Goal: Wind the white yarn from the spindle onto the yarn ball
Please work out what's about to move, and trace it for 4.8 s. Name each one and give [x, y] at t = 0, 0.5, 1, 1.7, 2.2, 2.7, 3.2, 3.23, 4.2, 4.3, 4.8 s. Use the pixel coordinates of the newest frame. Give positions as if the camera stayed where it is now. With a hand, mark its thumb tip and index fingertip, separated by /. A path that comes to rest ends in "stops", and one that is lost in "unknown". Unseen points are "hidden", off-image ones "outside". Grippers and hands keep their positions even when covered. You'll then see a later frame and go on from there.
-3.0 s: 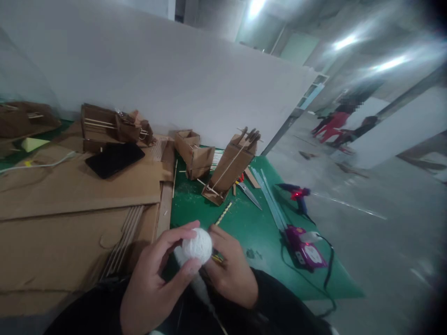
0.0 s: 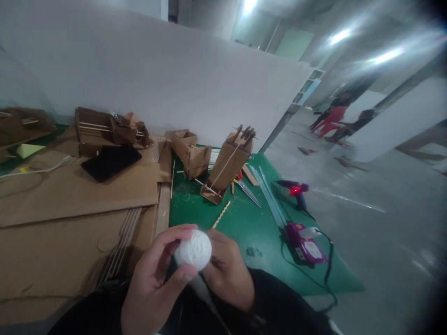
white yarn ball: [193, 249] [194, 239] [189, 259] [188, 225] [187, 221] [194, 230] [192, 228] [192, 228] [198, 235] [198, 238] [195, 225]
left hand: [192, 260]/[190, 237] [191, 248]/[190, 227] [174, 250]/[188, 234] [177, 227]/[179, 210] [178, 221]/[179, 207] [183, 226]/[187, 212] [189, 229]/[188, 216] [190, 230]/[189, 217] [196, 237]/[195, 221] [197, 240]/[196, 224] [190, 228]/[192, 212]
right hand: [195, 251]/[196, 266] [194, 286]/[188, 306] [234, 212]/[232, 220] [188, 258]/[187, 276] [188, 261]/[188, 262] [186, 244]/[185, 248] [227, 257]/[230, 277] [228, 255]/[231, 277] [199, 239]/[196, 248] [198, 241]/[194, 249] [187, 251]/[184, 262]

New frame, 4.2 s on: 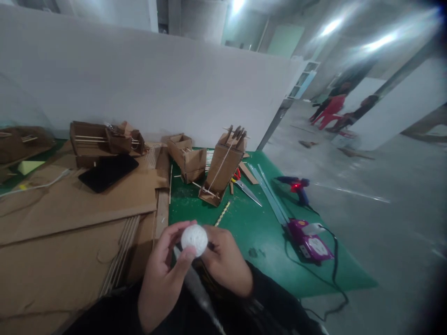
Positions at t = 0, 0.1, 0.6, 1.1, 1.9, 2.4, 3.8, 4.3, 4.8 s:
white yarn ball: [194, 240] [195, 243] [190, 230] [203, 251] [190, 242] [204, 262] [188, 238] [202, 257] [190, 244]
left hand: [192, 242]/[191, 226] [193, 245]/[192, 229] [185, 234]/[188, 217] [197, 253]/[201, 230] [187, 244]/[187, 228] [197, 260]/[201, 238] [184, 240]/[182, 226] [198, 261]/[200, 236] [185, 250]/[184, 232]
right hand: [197, 243]/[193, 253] [196, 246]/[192, 254] [184, 257]/[182, 268] [211, 229]/[203, 232] [203, 273]/[204, 283] [208, 258]/[207, 265] [197, 268]/[191, 275] [209, 242]/[205, 247] [185, 241]/[198, 248]

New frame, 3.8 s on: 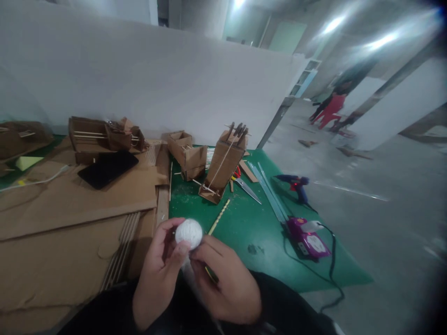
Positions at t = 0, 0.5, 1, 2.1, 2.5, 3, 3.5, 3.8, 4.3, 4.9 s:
white yarn ball: [189, 234] [202, 252] [190, 240] [200, 258] [190, 246] [195, 246] [204, 260] [193, 246] [191, 241] [196, 253]
left hand: [185, 236]/[183, 222] [199, 256]/[200, 232] [186, 246]/[185, 228] [198, 268]/[194, 242] [189, 255]/[183, 236] [192, 249]/[193, 233] [197, 266]/[198, 242] [191, 253]/[190, 235] [188, 245]/[186, 233] [191, 260]/[189, 237]
right hand: [197, 263]/[192, 270] [210, 238]/[206, 243] [185, 237]/[199, 244] [199, 224]/[202, 226] [185, 251]/[185, 257] [212, 271]/[209, 282] [202, 224]/[201, 226] [193, 237]/[194, 245] [204, 269]/[198, 279] [201, 217]/[201, 221]

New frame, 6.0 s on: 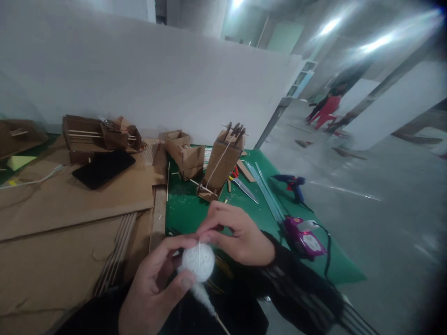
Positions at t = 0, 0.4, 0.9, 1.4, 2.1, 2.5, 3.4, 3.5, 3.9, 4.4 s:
white yarn ball: [198, 262] [190, 241] [183, 234] [193, 250] [183, 243] [184, 239] [182, 239] [181, 237] [192, 252] [192, 257]
left hand: [193, 266]/[193, 245] [191, 249]/[187, 225] [180, 239]/[176, 221] [193, 255]/[194, 233] [178, 251]/[171, 240] [179, 243]/[178, 231] [177, 249]/[174, 229] [176, 246]/[174, 226] [188, 259]/[192, 238] [186, 265]/[185, 241]
right hand: [201, 236]/[198, 239] [195, 217]/[194, 223] [183, 245]/[182, 255] [210, 254]/[204, 263] [179, 247]/[181, 258] [196, 272]/[194, 283] [187, 248]/[186, 259] [190, 258]/[187, 267] [206, 259]/[204, 273] [193, 229]/[191, 233]

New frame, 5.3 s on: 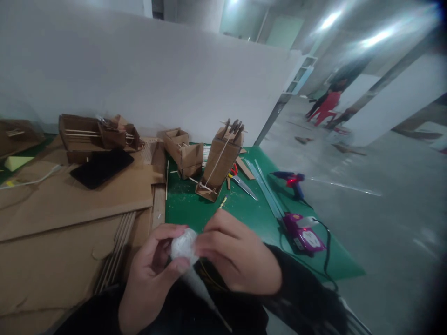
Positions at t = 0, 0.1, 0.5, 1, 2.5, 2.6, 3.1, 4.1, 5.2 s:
white yarn ball: [185, 247] [188, 250] [185, 238] [184, 241] [186, 243] [190, 242] [186, 239] [191, 250] [175, 233]
left hand: [186, 251]/[183, 232] [186, 254]/[182, 234] [183, 246]/[176, 227] [185, 248]/[178, 236] [194, 256]/[173, 251] [186, 254]/[178, 253] [183, 252]/[172, 242] [189, 265]/[190, 238] [176, 243]/[167, 220]
right hand: [201, 244]/[195, 253] [200, 231]/[196, 236] [179, 235]/[180, 244] [202, 251]/[193, 258] [180, 254]/[175, 254] [184, 251]/[179, 252] [178, 266]/[177, 269] [211, 267]/[206, 280] [177, 256]/[177, 267]

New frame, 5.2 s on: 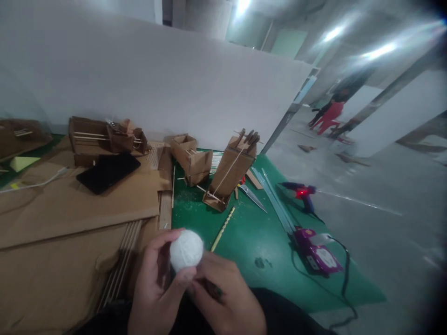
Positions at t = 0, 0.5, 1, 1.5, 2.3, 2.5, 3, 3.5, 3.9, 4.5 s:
white yarn ball: [186, 250] [198, 269] [190, 255] [200, 270] [192, 256] [195, 257] [209, 276] [202, 271] [192, 255] [200, 263]
left hand: [187, 262]/[178, 236] [193, 279]/[191, 242] [185, 262]/[181, 239] [202, 279]/[198, 247] [185, 265]/[183, 246] [190, 266]/[193, 245] [202, 281]/[199, 261] [201, 286]/[188, 251] [188, 266]/[179, 248] [198, 271]/[200, 253]
right hand: [190, 278]/[189, 291] [213, 252]/[209, 258] [188, 265]/[191, 280] [213, 260]/[204, 267] [206, 279]/[200, 289] [220, 283]/[216, 295] [208, 254]/[202, 258] [203, 239]/[197, 241] [192, 250]/[193, 255] [221, 285]/[216, 299]

